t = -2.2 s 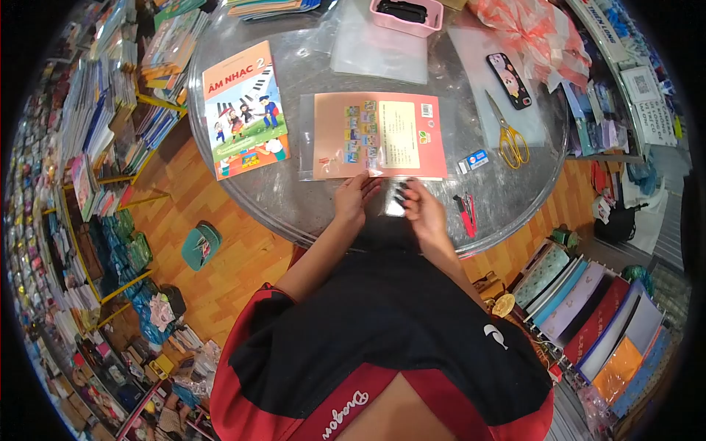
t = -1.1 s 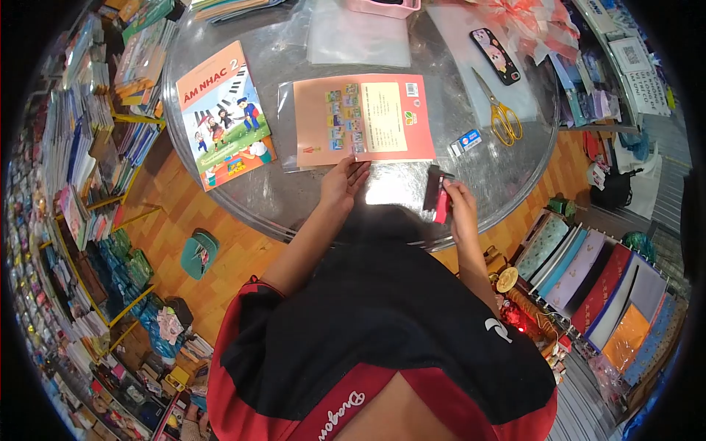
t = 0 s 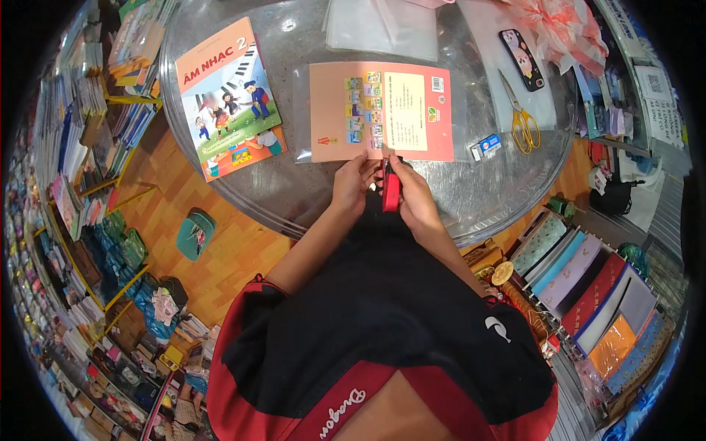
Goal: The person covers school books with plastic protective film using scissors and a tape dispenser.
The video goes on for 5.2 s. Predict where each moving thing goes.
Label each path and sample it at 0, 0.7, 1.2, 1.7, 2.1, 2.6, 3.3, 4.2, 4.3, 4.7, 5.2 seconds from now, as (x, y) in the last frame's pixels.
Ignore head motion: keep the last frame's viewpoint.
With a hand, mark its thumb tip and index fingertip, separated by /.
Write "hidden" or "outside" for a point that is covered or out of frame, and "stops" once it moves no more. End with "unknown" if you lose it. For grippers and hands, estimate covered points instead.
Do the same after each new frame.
pink music textbook in clear plastic cover: (381, 112) (381, 111) (382, 110) (384, 110) (387, 114) (388, 113) (384, 113) (392, 113) (396, 119) (481, 137) (452, 176)
red stapler: (390, 185) (390, 178) (388, 171) (397, 179) (430, 204) (440, 225) stops
left hand: (363, 154)/(373, 154) (364, 152)/(376, 152) (363, 152)/(373, 152) (364, 147)/(377, 150) (389, 186)/(379, 162) (387, 187)/(375, 158) (366, 179)/(352, 158) (341, 128)/(341, 123) (346, 129)/(349, 124) (469, 250)/(469, 194) (399, 179)/(421, 164)
right hand: (397, 158)/(384, 165) (395, 148)/(383, 151) (389, 139)/(381, 143) (393, 145)/(388, 152) (416, 202)/(434, 187) (422, 178)/(431, 162) (447, 173)/(454, 161) (385, 167)/(384, 150) (384, 166)/(386, 142) (456, 244)/(476, 152) (487, 204)/(449, 166)

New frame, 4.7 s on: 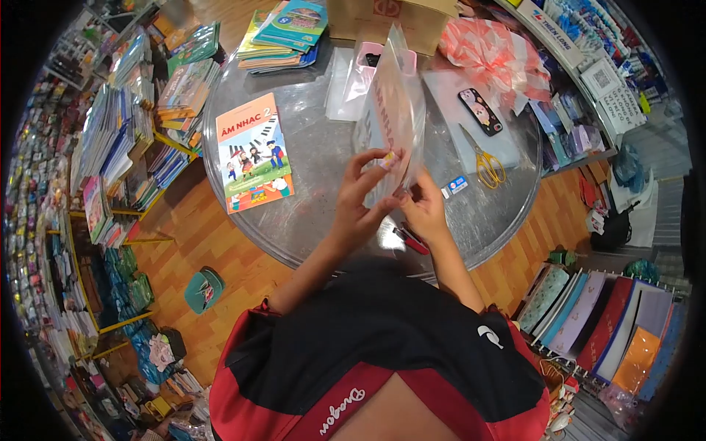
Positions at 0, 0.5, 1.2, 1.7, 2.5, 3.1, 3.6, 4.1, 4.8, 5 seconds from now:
pink music textbook in clear plastic cover: (390, 127) (398, 176) (377, 172) (364, 145) (358, 148) (386, 182) (410, 200) (414, 201) stops
left hand: (399, 196)/(391, 160) (358, 175)/(377, 171) (333, 167)/(350, 176) (346, 163)/(297, 134) (332, 198)/(330, 177) (364, 241)/(363, 226) (389, 201)/(384, 168) (390, 142)/(369, 106) (391, 140)/(373, 106) (405, 116)/(391, 64)
right hand: (394, 201)/(403, 149) (428, 192)/(401, 177) (405, 187)/(392, 168) (436, 158)/(428, 158) (391, 151)/(397, 120) (419, 142)/(412, 121) (426, 155)/(412, 132) (429, 163)/(415, 145) (456, 134)/(462, 85) (454, 152)/(448, 121)

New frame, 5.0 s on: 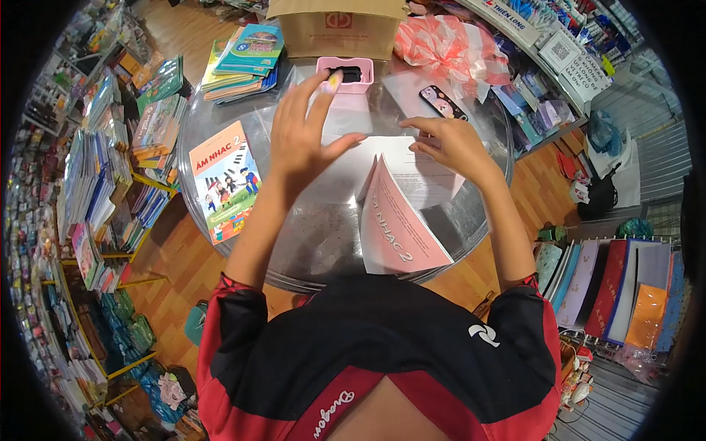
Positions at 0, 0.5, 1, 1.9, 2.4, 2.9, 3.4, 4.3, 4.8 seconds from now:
pink music textbook in clear plastic cover: (386, 206) (394, 205) (393, 205) (394, 203) (395, 203) (395, 207) (389, 211) (399, 218) (348, 224)
left hand: (360, 126)/(337, 79) (357, 159)/(363, 134) (338, 168)/(346, 131) (278, 139)/(281, 125) (319, 129)/(314, 113) (385, 148)/(381, 140) (381, 153)/(378, 145) (381, 159)/(378, 149) (331, 154)/(317, 111)
right hand: (417, 151)/(405, 123) (436, 148)/(418, 131) (497, 170)/(486, 142) (405, 145)/(413, 140) (404, 143)/(412, 138) (393, 186)/(416, 170) (393, 172)/(401, 164) (390, 167)/(384, 170) (397, 186)/(389, 173)

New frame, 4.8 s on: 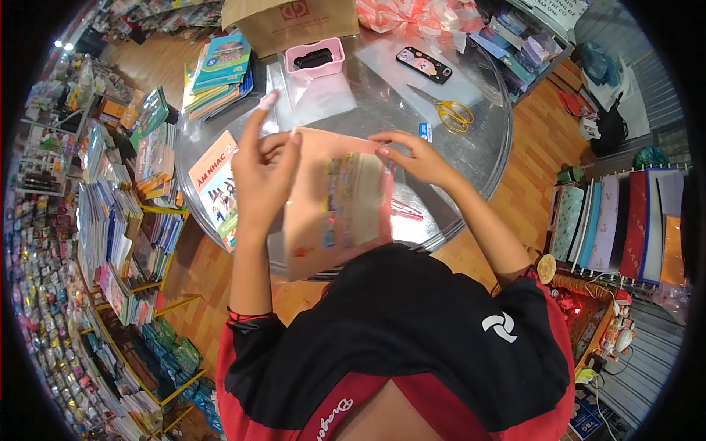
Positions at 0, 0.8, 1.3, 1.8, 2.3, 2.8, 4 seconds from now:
pink music textbook in clear plastic cover: (338, 201) (323, 180) (338, 188) (313, 178) (324, 176) (321, 161) (305, 154)
left hand: (297, 136)/(272, 100) (217, 157)/(199, 144) (294, 198)/(271, 185) (348, 224)/(307, 186) (338, 233)/(316, 185) (264, 191)/(258, 193) (324, 201)/(318, 186)
right hand: (383, 152)/(373, 141) (417, 118)/(408, 95) (340, 132)/(331, 108) (305, 165)/(291, 127) (357, 189)/(353, 178) (367, 177)/(364, 172) (326, 134)/(309, 109)

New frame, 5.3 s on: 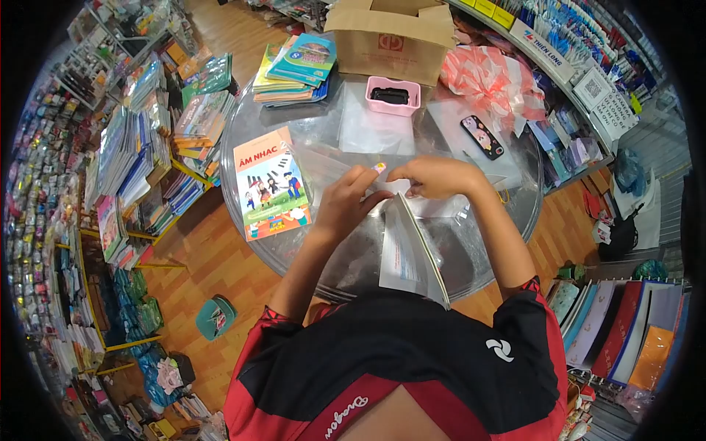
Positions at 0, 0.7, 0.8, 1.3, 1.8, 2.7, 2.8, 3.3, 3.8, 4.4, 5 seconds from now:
pink music textbook in clear plastic cover: (406, 234) (405, 233) (405, 232) (403, 227) (403, 226) (408, 223) (407, 223) (411, 222) (414, 222) (410, 220) (410, 216)
left hand: (388, 196)/(379, 169) (386, 188)/(379, 166) (386, 187)/(378, 166) (387, 178)/(378, 159) (388, 176)/(379, 157) (377, 177)/(382, 118) (383, 179)/(377, 138) (377, 170)/(372, 143) (374, 172)/(363, 142) (369, 171)/(351, 137) (354, 136)/(346, 107)
right hand: (413, 198)/(391, 181) (410, 192)/(387, 177) (411, 192)/(389, 176) (409, 182)/(389, 153) (431, 183)/(432, 145) (436, 173)/(430, 165) (436, 172)/(431, 165) (439, 167)/(437, 166) (430, 173)/(435, 150) (433, 162)/(438, 155) (434, 163)/(439, 157)

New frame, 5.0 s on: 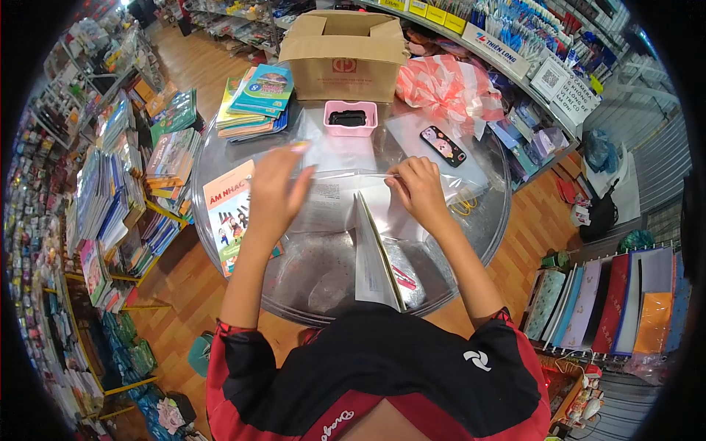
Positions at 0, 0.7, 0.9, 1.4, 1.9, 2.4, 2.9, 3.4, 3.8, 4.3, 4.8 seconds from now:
pink music textbook in clear plastic cover: (371, 237) (372, 235) (376, 239) (372, 235) (368, 236) (375, 230) (371, 225) (367, 221) (362, 223) (353, 232) (334, 234)
left hand: (307, 169)/(296, 141) (347, 187)/(351, 173) (353, 187)/(354, 175) (351, 183)/(353, 172) (352, 187)/(353, 179) (356, 188)/(353, 184) (354, 181)/(353, 175) (355, 177)/(352, 171) (354, 177)/(352, 172) (350, 180)/(346, 170) (323, 178)/(324, 134)
right hand: (390, 182)/(394, 176) (404, 188)/(414, 169) (423, 192)/(434, 173) (462, 182)/(466, 174) (371, 234)/(383, 234) (375, 215)/(382, 215) (372, 181)/(374, 173) (368, 178)/(373, 174) (386, 199)/(394, 189) (371, 198)/(355, 200) (376, 208)/(373, 196)

